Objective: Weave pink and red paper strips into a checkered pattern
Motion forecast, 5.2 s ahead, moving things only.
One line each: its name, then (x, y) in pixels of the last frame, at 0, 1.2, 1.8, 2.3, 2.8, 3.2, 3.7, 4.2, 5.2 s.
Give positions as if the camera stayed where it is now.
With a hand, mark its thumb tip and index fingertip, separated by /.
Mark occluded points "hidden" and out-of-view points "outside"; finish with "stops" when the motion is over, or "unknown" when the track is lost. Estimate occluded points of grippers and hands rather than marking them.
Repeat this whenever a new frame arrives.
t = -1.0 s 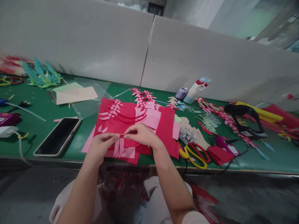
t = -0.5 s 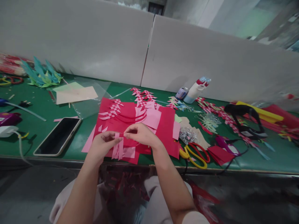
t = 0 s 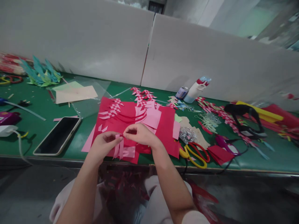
pair of pink paper strips: (119, 147) (106, 148) (108, 149) (108, 149) (108, 148) (109, 147) (111, 140) (113, 140) (115, 143)
single pink paper strip: hidden hidden hidden hidden hidden hidden (146, 130) (137, 133) (123, 139)
left hand: (125, 141)/(121, 136) (107, 134)/(104, 134) (109, 135)/(105, 134) (109, 134)/(106, 134) (110, 134)/(106, 133) (109, 133)/(107, 133) (110, 132)/(107, 131) (113, 132)/(111, 131) (115, 134)/(114, 133)
right hand: (125, 136)/(123, 138) (149, 135)/(146, 135) (148, 136)/(146, 136) (148, 136)/(146, 136) (146, 136)/(146, 138) (139, 139)/(138, 140) (147, 126)/(148, 123) (139, 127)/(139, 124) (130, 132)/(125, 128)

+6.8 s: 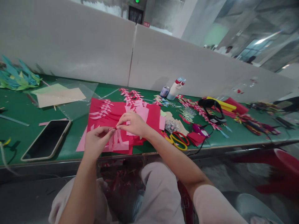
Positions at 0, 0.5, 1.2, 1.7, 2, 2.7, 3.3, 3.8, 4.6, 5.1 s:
red paper strip: hidden hidden hidden hidden hidden (123, 119) (121, 116) (111, 132) stops
small red paper sheet: (154, 118) (154, 118) (154, 118) (152, 128) (154, 127) stops
left hand: (115, 131)/(113, 130) (118, 137)/(114, 141) (114, 150)/(106, 162) (106, 135)/(99, 148) (116, 135)/(112, 147) (99, 124)/(102, 132) (93, 124)/(96, 132) (109, 125)/(109, 127) (107, 127)/(106, 126) (111, 127)/(111, 128)
right hand: (117, 127)/(117, 127) (116, 126)/(115, 127) (111, 131)/(111, 131) (128, 111)/(127, 112) (151, 111)/(150, 113) (133, 118)/(130, 117) (128, 115)/(128, 116) (117, 139)/(115, 139) (117, 138)/(120, 139) (113, 130)/(116, 133)

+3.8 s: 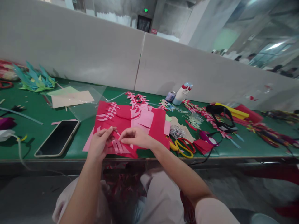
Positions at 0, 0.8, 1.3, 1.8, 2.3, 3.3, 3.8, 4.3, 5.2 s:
red paper strip: (117, 134) (118, 133) (117, 133) (116, 133) (116, 133) (117, 134) (119, 143) (121, 148) (110, 160)
left hand: (115, 128)/(115, 129) (114, 129)/(112, 128) (117, 129)/(117, 130) (114, 128)/(115, 129) (113, 128)/(114, 129) (112, 128)/(113, 130) (116, 130)/(116, 133) (126, 140)/(125, 143) (118, 146)/(118, 149)
right hand: (122, 142)/(120, 141) (122, 140)/(125, 142) (119, 132)/(121, 135) (119, 133)/(119, 132) (119, 136)/(120, 136) (121, 138)/(122, 141) (123, 140)/(122, 144) (123, 133)/(123, 135) (125, 158)/(125, 155)

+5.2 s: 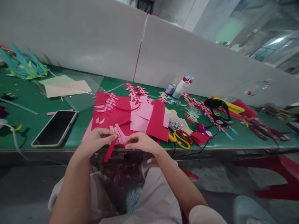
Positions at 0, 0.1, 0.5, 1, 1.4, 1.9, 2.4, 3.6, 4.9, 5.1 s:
red paper strip: (110, 150) (110, 149) (113, 153) (118, 152) (119, 152) (123, 157) (121, 167) (131, 154) (126, 149) (126, 149)
left hand: (118, 137)/(117, 139) (117, 138)/(116, 141) (120, 140)/(119, 140) (112, 143)/(110, 142) (111, 149)/(107, 149) (112, 164)/(109, 166) (125, 161)/(124, 163) (119, 156)/(115, 158) (116, 153)/(113, 154) (117, 153)/(114, 153)
right hand: (125, 148)/(125, 145) (125, 154)/(125, 150) (120, 148)/(119, 147) (120, 155)/(121, 153) (127, 153)/(126, 150) (132, 151)/(135, 147) (130, 148)/(128, 145) (142, 143)/(138, 146) (137, 149)/(133, 148) (130, 146)/(132, 144)

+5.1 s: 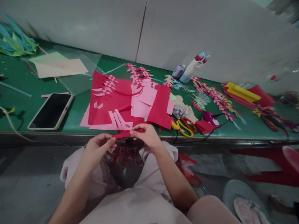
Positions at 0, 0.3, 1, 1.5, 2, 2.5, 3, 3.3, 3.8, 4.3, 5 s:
red paper strip: (124, 135) (128, 131) (127, 131) (125, 130) (121, 125) (120, 122) (119, 120) stops
left hand: (115, 138)/(113, 139) (107, 128)/(109, 126) (111, 121)/(115, 118) (111, 122)/(115, 120) (113, 122)/(115, 120) (110, 122)/(113, 118) (110, 137)/(119, 130) (113, 137)/(120, 131) (115, 132)/(118, 125) (114, 132)/(119, 124) (113, 134)/(118, 127)
right hand: (129, 133)/(132, 131) (132, 127)/(136, 128) (132, 127)/(135, 128) (129, 126)/(132, 126) (127, 121)/(128, 121) (126, 118)/(126, 120) (126, 116)/(125, 117) (125, 114)/(125, 115) (125, 115)/(124, 116) (126, 106)/(122, 116) (121, 119)/(120, 119)

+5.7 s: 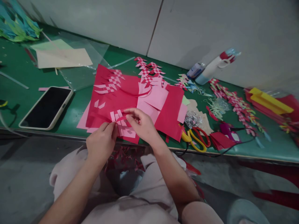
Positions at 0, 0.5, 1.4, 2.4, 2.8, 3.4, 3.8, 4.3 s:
red paper strip: (121, 119) (120, 126) (120, 123) (119, 127) (122, 124) stops
left hand: (116, 128)/(114, 123) (115, 126)/(113, 123) (114, 126)/(113, 123) (115, 130)/(115, 125) (116, 131)/(117, 126) (116, 132)/(117, 128) (117, 137)/(118, 130) (116, 139)/(118, 133)
right hand: (127, 117)/(124, 113) (120, 139)/(122, 128) (125, 118)/(125, 122) (121, 128)/(120, 128) (123, 129)/(125, 127) (130, 123)/(129, 118) (128, 124)/(131, 122) (128, 123)/(130, 123)

